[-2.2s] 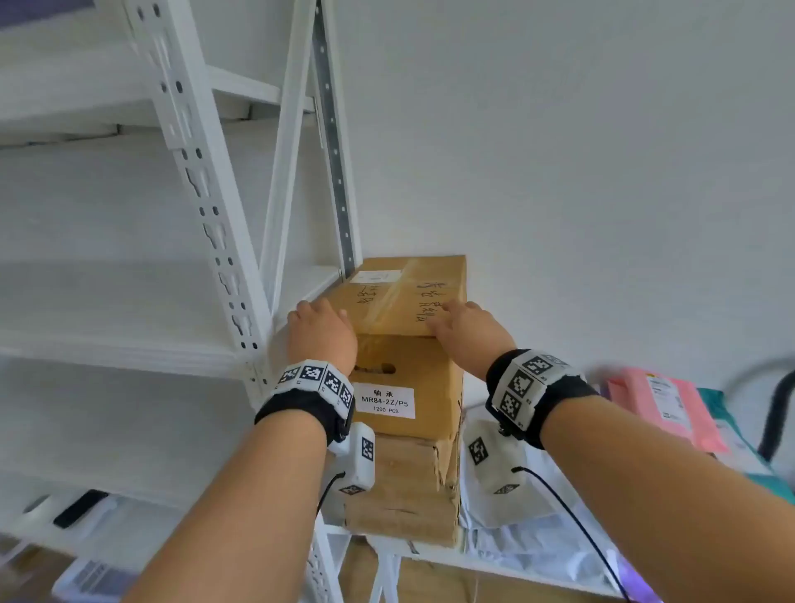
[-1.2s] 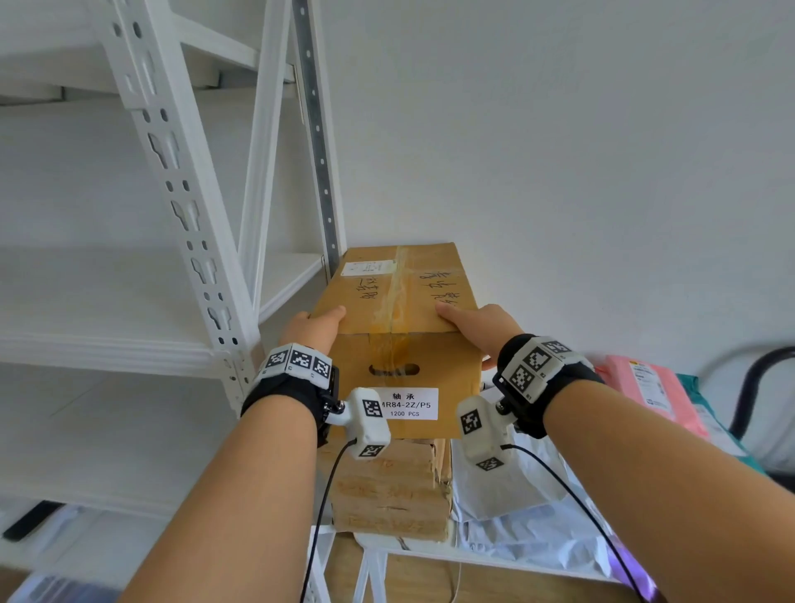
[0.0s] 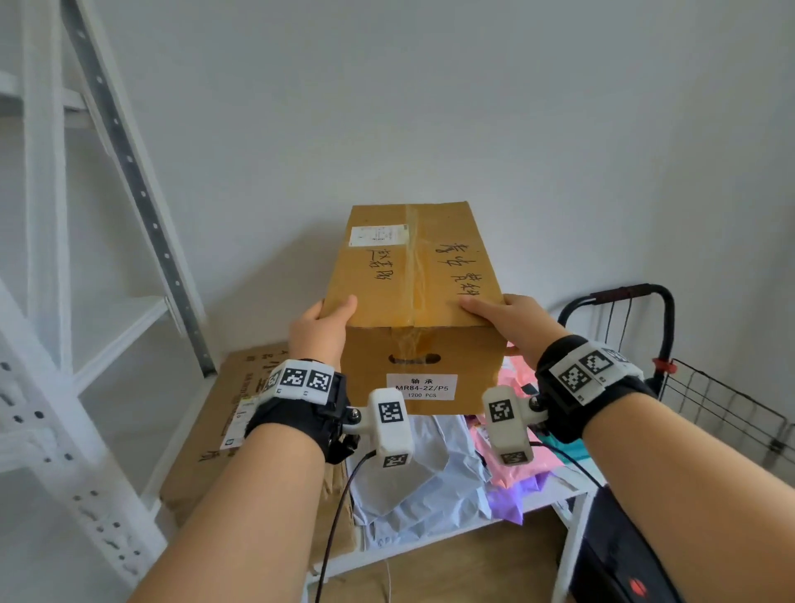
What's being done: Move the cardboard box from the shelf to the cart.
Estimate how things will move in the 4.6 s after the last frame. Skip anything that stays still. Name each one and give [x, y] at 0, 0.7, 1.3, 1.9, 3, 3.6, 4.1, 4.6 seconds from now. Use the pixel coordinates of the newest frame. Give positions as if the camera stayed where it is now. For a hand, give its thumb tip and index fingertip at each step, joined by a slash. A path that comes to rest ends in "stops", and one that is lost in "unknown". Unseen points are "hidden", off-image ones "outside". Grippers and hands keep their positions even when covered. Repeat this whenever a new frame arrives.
yellow-taped cardboard box: [416, 298] [661, 312] [759, 351] [709, 360] [706, 391] [692, 404] [698, 404] [709, 413]
left hand: [353, 295]/[338, 295] [607, 298]/[586, 298] [695, 317]/[673, 322] [665, 325]/[652, 333] [641, 376]/[642, 374] [635, 382]/[632, 380] [637, 384]/[627, 382] [641, 398]/[636, 393]
right hand: [461, 296]/[473, 310] [721, 317]/[727, 326] outside [756, 366]/[765, 385] [703, 425]/[733, 444] [705, 426]/[718, 442] [714, 434]/[724, 445] [714, 444]/[740, 463]

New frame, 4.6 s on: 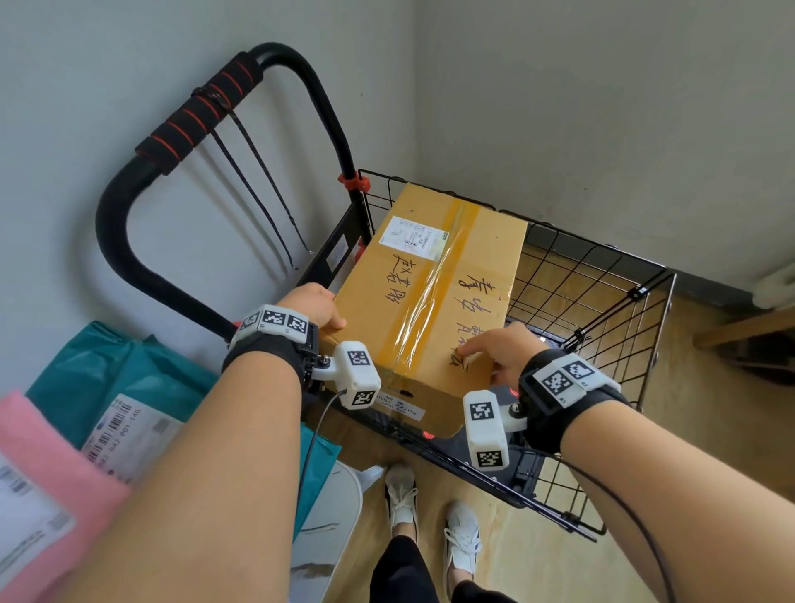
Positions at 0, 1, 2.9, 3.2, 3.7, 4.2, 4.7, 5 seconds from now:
yellow-taped cardboard box: [431, 298] [432, 313] hidden hidden [413, 339] stops
left hand: [344, 326]/[336, 304] [376, 318]/[358, 318] unknown
right hand: [453, 354]/[480, 341] [444, 366]/[456, 366] unknown

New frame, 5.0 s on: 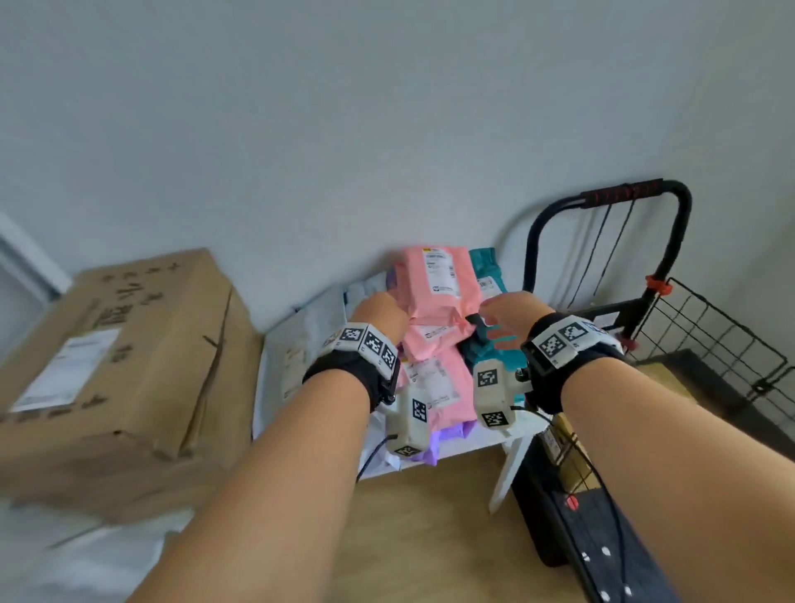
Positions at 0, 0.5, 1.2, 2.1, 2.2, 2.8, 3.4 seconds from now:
flat brown box printed 小型: [112, 361] [112, 361] [121, 344] [191, 302] [223, 290] [505, 267] [735, 343]
left hand: [389, 311]/[391, 315] [90, 361]/[108, 332] outside [68, 362]/[55, 358] [108, 347]/[95, 343] [430, 295]/[416, 288] [661, 338]/[637, 328]
right hand: [480, 314]/[483, 308] [239, 345]/[252, 333] [117, 370]/[170, 354] [166, 337]/[217, 330] [203, 325]/[250, 321] [521, 305]/[547, 315] [771, 378]/outside

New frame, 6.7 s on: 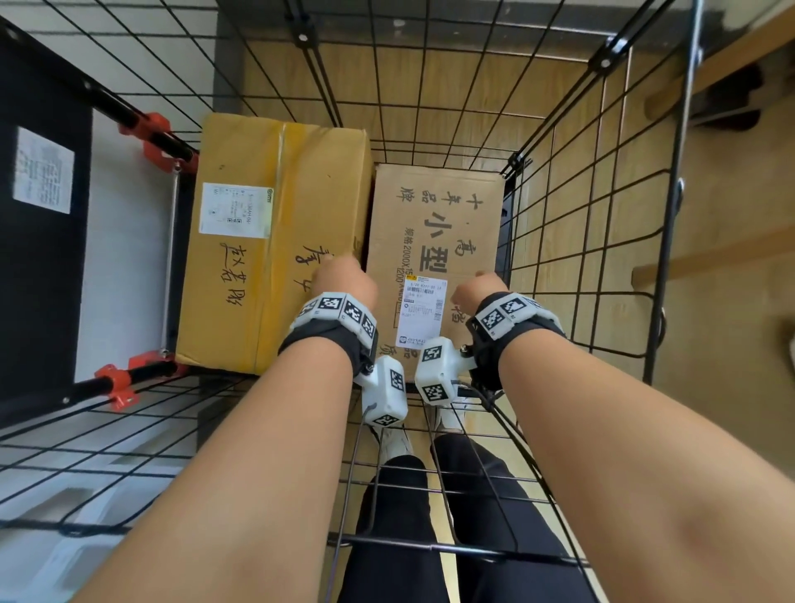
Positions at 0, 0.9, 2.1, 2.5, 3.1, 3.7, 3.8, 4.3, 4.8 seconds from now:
flat brown box printed 小型: [432, 267] [423, 317] stops
left hand: [350, 282]/[353, 273] [304, 303]/[293, 257] unknown

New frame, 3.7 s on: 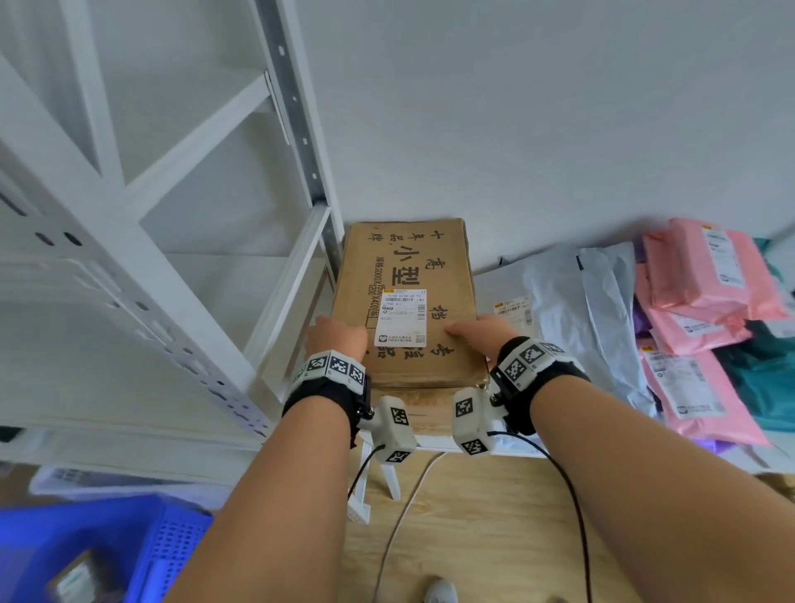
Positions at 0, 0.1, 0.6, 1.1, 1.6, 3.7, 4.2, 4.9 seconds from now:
worn flat brown box printed 小型: [406, 305] [418, 298] [540, 277] [791, 289] outside hidden outside outside
left hand: [359, 332]/[338, 328] [369, 331]/[351, 324] [474, 302]/[473, 295] [743, 304]/[761, 299] outside unknown
right hand: [444, 326]/[456, 333] [458, 325]/[471, 331] [619, 330]/[624, 331] outside outside unknown

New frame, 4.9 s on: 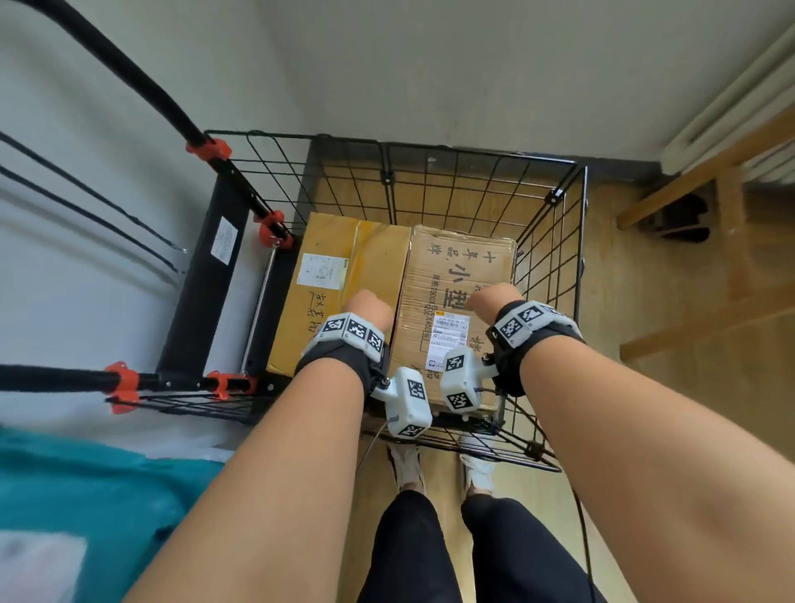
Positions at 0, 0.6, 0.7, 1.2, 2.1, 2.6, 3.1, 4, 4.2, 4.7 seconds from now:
left hand: [379, 313]/[381, 317] [355, 404]/[345, 378] [327, 450]/[318, 416] outside outside outside outside unknown
right hand: [467, 317]/[479, 314] [442, 338]/[453, 324] [418, 362]/[431, 344] outside outside outside outside unknown

